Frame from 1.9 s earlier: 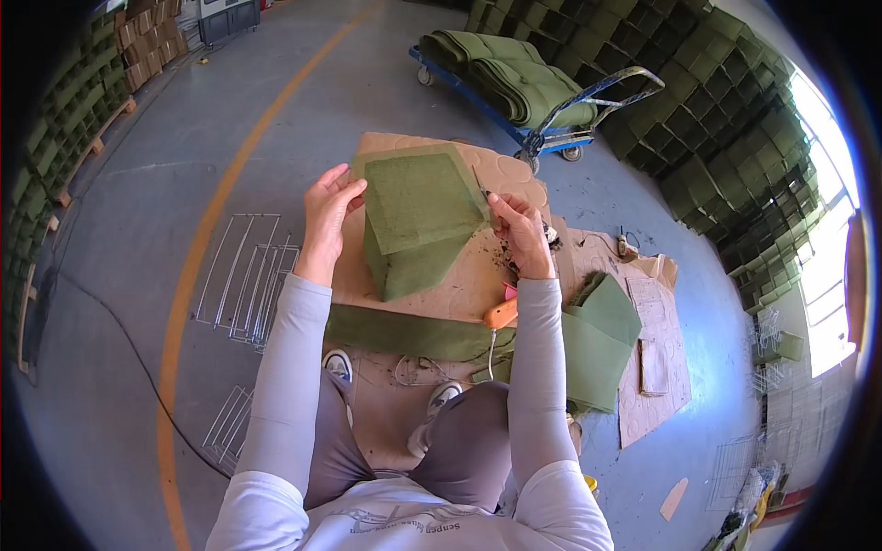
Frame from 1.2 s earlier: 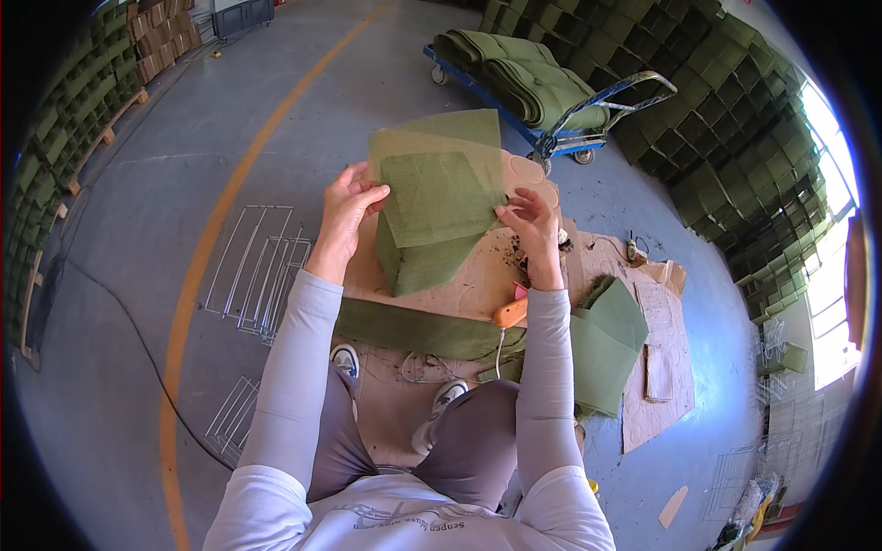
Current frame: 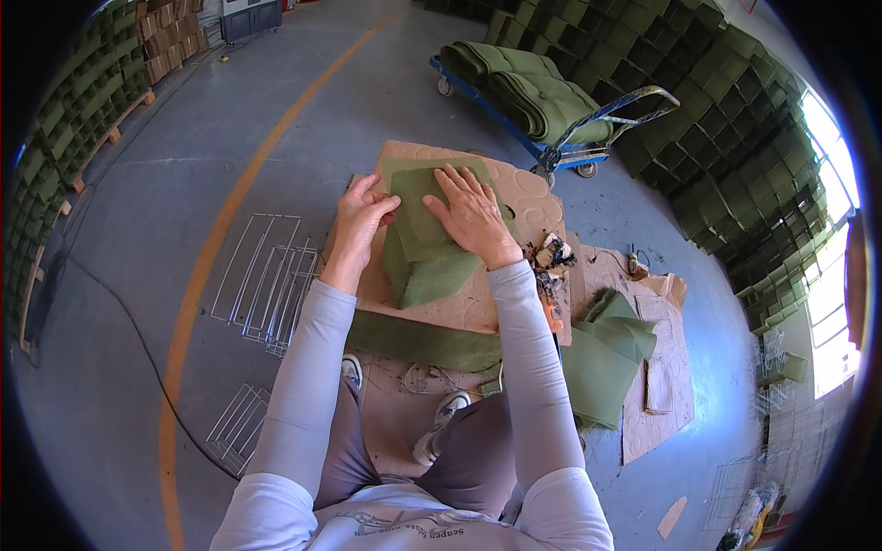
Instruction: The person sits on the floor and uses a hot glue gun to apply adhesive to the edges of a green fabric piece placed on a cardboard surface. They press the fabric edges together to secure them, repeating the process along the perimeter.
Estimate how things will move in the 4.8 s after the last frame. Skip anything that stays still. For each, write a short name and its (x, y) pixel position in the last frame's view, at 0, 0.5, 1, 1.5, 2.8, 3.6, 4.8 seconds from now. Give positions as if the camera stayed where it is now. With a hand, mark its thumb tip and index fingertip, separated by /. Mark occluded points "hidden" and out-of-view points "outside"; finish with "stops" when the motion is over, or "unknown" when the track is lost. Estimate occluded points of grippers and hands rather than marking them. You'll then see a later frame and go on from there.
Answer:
left hand: (398, 198)/(381, 178) (403, 181)/(403, 164) (389, 179)/(372, 164) (386, 170)/(370, 146) unknown
right hand: (429, 200)/(443, 171) (425, 201)/(440, 171) (409, 241)/(423, 202) (395, 257)/(418, 206) (386, 297)/(416, 229) (432, 277)/(482, 215) (430, 286)/(476, 218)

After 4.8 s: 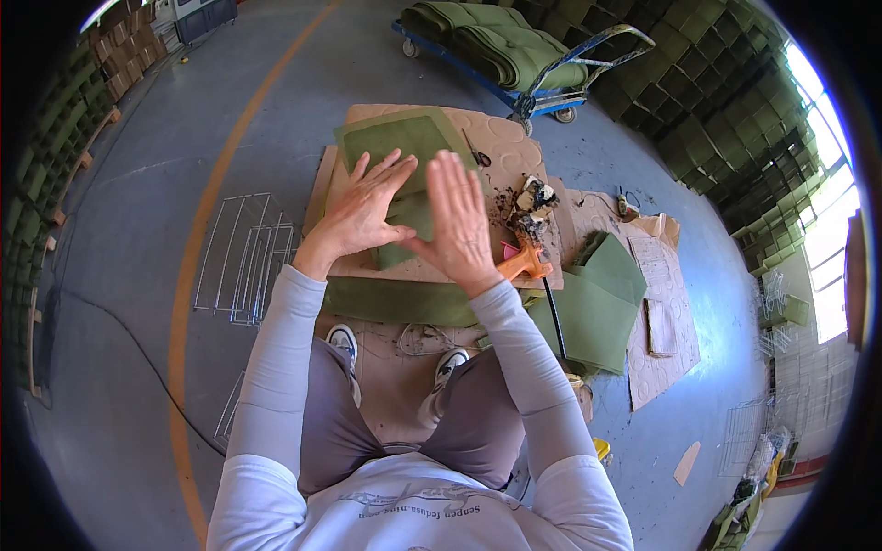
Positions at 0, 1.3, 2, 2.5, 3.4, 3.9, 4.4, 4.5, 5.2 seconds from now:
square green fabric sheet: (405, 156) (426, 157) (420, 163) (416, 158) (399, 156) (413, 169) stops
left hand: (408, 230)/(411, 162) (362, 152)/(349, 147) (399, 151)/(373, 132) (446, 146)/(446, 121) (451, 157)/(456, 128) (416, 139)/(410, 113) (391, 144)/(375, 123) (387, 146)/(373, 124) (413, 148)/(394, 120)
right hand: (403, 240)/(440, 162) (505, 191)/(528, 157) (460, 155)/(473, 139) (474, 143)/(481, 125) (447, 137)/(464, 124) (443, 140)/(465, 128) (440, 145)/(460, 127) (432, 150)/(459, 128) (431, 145)/(463, 129)

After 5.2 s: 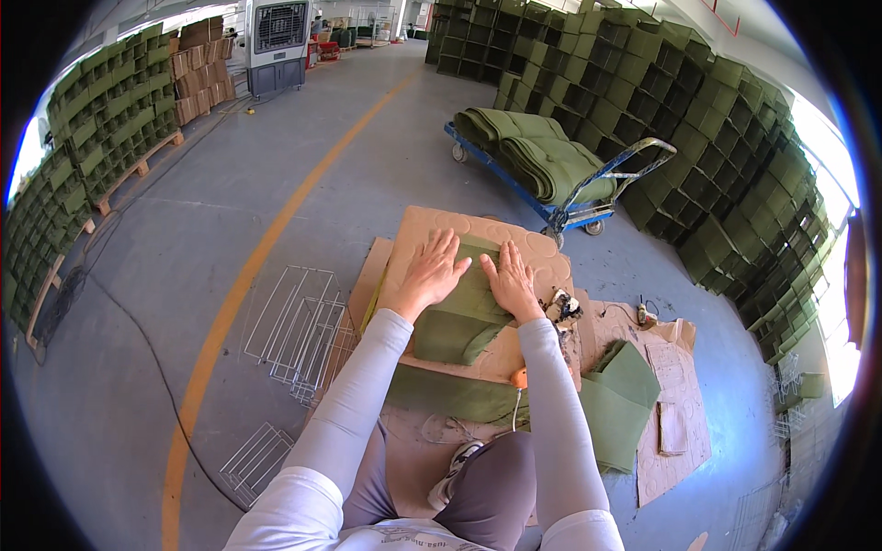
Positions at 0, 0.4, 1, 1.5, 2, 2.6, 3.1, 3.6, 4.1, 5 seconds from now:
orange hot glue gun: (531, 372) (531, 372) (531, 372) (531, 372) (542, 364) (548, 358) (574, 344) (563, 340) (599, 343) (558, 332)
glue-stained white block: (561, 306) (561, 306) (561, 306) (561, 306) (561, 306) (561, 306) (566, 306) (560, 311) (562, 327) (562, 327)
left hand: (467, 258)/(452, 231) (468, 261)/(450, 234) (458, 259)/(442, 235) (453, 256)/(437, 233) (454, 250)/(434, 225) (499, 301)/(474, 252) (495, 309)/(475, 255) (498, 309)/(479, 257) (500, 309)/(478, 257) (497, 347)/(485, 278)

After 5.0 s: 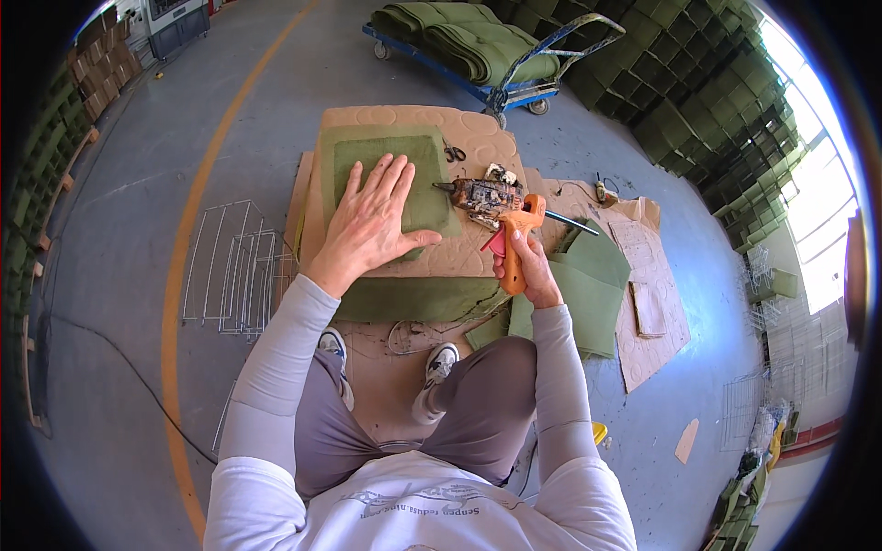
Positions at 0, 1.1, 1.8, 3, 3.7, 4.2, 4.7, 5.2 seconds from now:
square green fabric sheet: (387, 176) hidden hidden (376, 154) (387, 167) (388, 167) (389, 154) (391, 151)
orange hot glue gun: (507, 212) (508, 194) (513, 229) (548, 206) (500, 166) (498, 166) (529, 244) (484, 268)
right hand: (516, 230)/(501, 245) (509, 212)/(500, 229) (516, 250)/(505, 261) (534, 214)/(527, 202) (513, 158)/(478, 172) (508, 162)/(478, 169) (517, 260)/(509, 242) (469, 294)/(459, 272)

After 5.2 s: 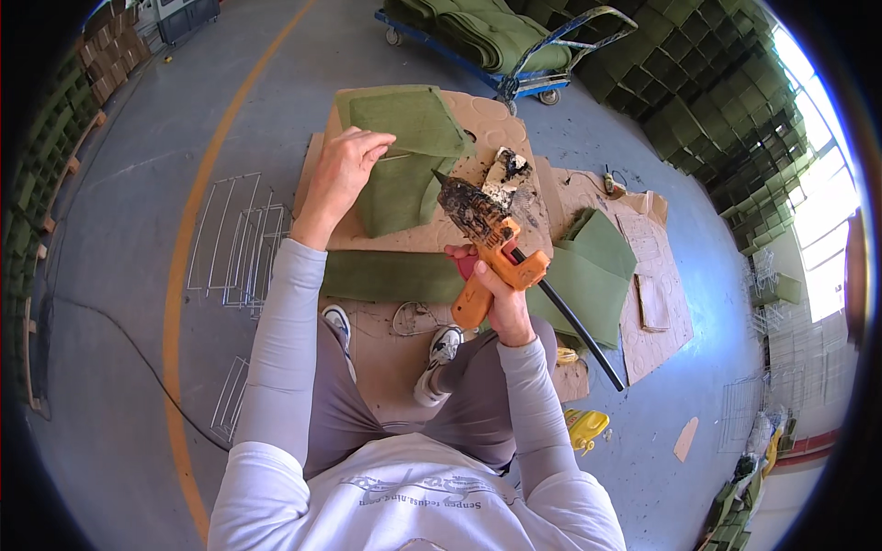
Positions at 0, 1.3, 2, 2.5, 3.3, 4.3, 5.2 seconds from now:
orange hot glue gun: (493, 240) (513, 217) (510, 216) (504, 215) (506, 216) (496, 218) (489, 220)
left hand: (386, 146)/(390, 135) (404, 114)/(398, 106) (400, 118)/(395, 113) (394, 120)/(390, 115) (391, 120)/(389, 114) (386, 126)/(386, 121) (386, 128)/(387, 123)
right hand: (478, 264)/(468, 244) (496, 231)/(497, 220) (491, 232)/(491, 222) (484, 232)/(486, 225) (486, 231)/(487, 222) (474, 235)/(477, 226) (467, 237)/(467, 230)

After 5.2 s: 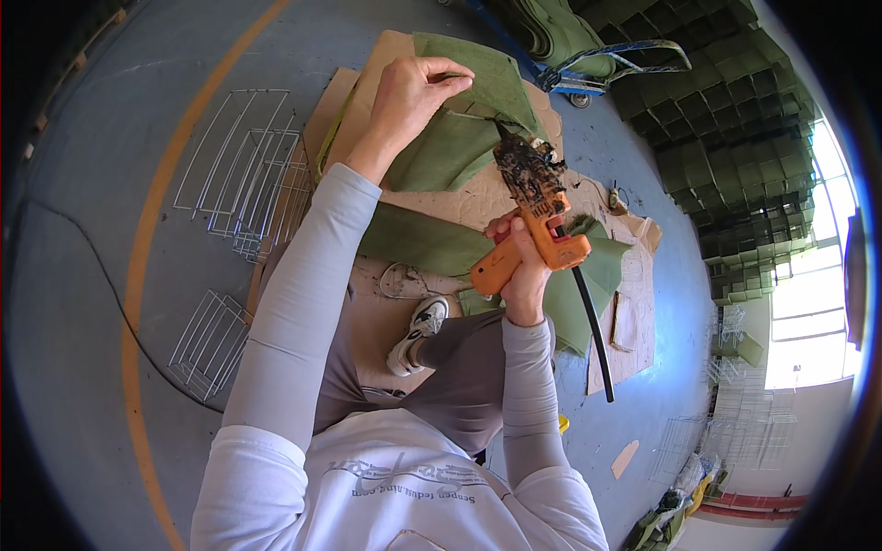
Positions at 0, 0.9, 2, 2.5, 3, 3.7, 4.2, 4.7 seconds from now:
orange hot glue gun: (542, 211) (525, 209) (523, 213) (525, 213) (523, 213) (506, 207) (514, 210) (518, 211)
right hand: (515, 222)/(514, 214) (498, 221)/(496, 212) (498, 223)/(495, 216) (500, 222)/(497, 215) (499, 222)/(494, 218) (478, 220)/(475, 210) (489, 222)/(486, 213) (493, 222)/(490, 213)

